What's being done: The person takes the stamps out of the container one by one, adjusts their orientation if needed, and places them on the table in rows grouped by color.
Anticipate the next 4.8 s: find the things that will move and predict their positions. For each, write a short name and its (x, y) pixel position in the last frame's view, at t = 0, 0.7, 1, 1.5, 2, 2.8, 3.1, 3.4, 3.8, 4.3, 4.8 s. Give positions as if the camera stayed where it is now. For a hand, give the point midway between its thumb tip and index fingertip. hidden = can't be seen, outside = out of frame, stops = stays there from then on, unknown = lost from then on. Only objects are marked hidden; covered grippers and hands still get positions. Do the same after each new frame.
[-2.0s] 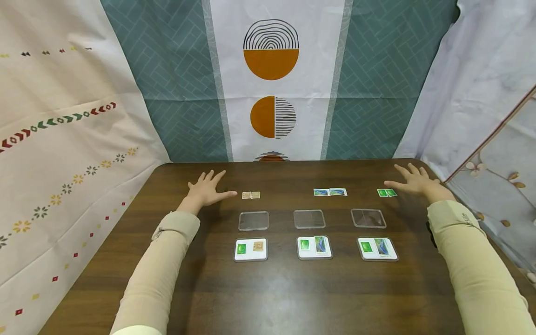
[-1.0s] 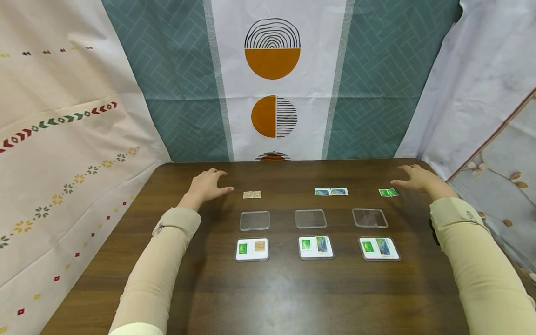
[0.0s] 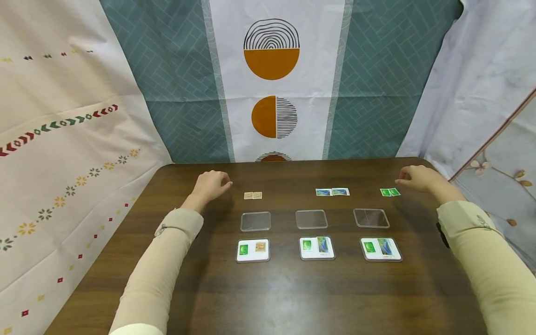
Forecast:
left hand: (226, 183) (229, 193) (230, 199) (232, 209) (229, 219) (236, 243) (237, 247) (238, 251) stops
right hand: (397, 183) (392, 189) (385, 192) (373, 201) (356, 213) (322, 242) (310, 249) (300, 257) (285, 259) (268, 258) (259, 250)

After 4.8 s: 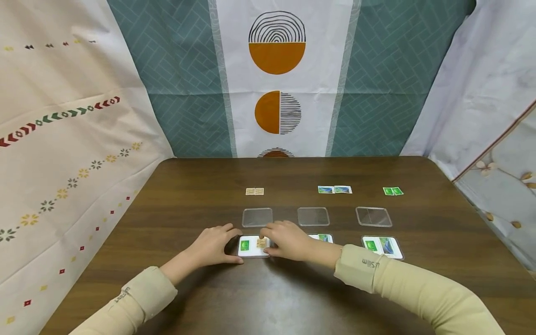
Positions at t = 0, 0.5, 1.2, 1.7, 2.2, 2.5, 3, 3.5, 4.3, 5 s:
green postage stamp: (245, 245) (245, 245) (245, 245) (245, 245) (245, 245) (245, 245) (244, 245) (243, 244) (249, 243) (259, 239)
right hand: (260, 247) (250, 246) (244, 246) (245, 247) (245, 246) (245, 247) (245, 245) (246, 245) (250, 239) (260, 235)

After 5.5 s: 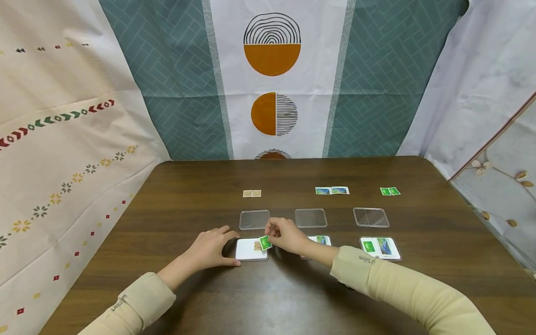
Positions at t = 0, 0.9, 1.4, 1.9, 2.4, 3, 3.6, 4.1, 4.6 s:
green postage stamp: (265, 243) (284, 236) (296, 229) (311, 228) (325, 228) (338, 221) (351, 212) (360, 203) (367, 193)
right hand: (266, 239) (283, 232) (296, 227) (311, 226) (325, 226) (337, 218) (351, 209) (360, 200) (367, 190)

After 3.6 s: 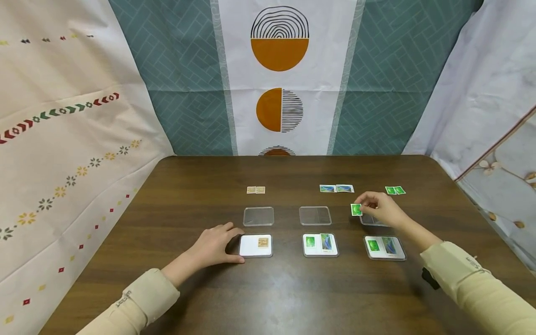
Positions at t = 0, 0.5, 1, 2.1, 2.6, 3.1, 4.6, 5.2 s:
green postage stamp: (357, 210) (365, 201) (373, 191) (382, 188) stops
right hand: (357, 208) (365, 199) (373, 189) (383, 185) (381, 186) (383, 186) (386, 187) (387, 188)

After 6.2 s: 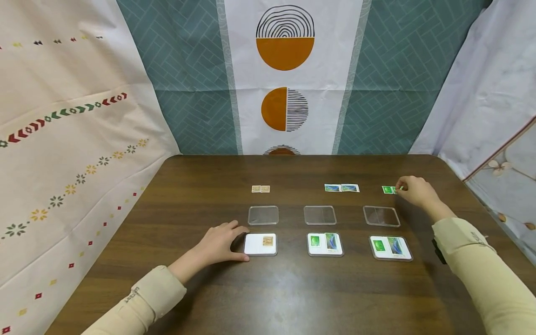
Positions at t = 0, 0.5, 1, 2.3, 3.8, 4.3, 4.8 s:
right hand: (396, 192) (388, 193) (372, 199) (335, 220) (297, 234) (286, 235) (276, 238)

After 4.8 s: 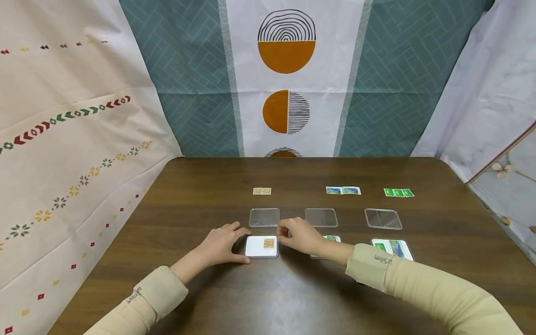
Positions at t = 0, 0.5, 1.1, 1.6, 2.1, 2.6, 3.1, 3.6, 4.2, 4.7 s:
tan postage stamp: (269, 244) (269, 244) (269, 244) (269, 243) (269, 243) (267, 242) (268, 242) (270, 240) (273, 233) (276, 219)
right hand: (277, 240) (272, 241) (269, 243) (270, 244) (270, 244) (269, 243) (269, 239) (271, 237) (274, 231) (277, 216)

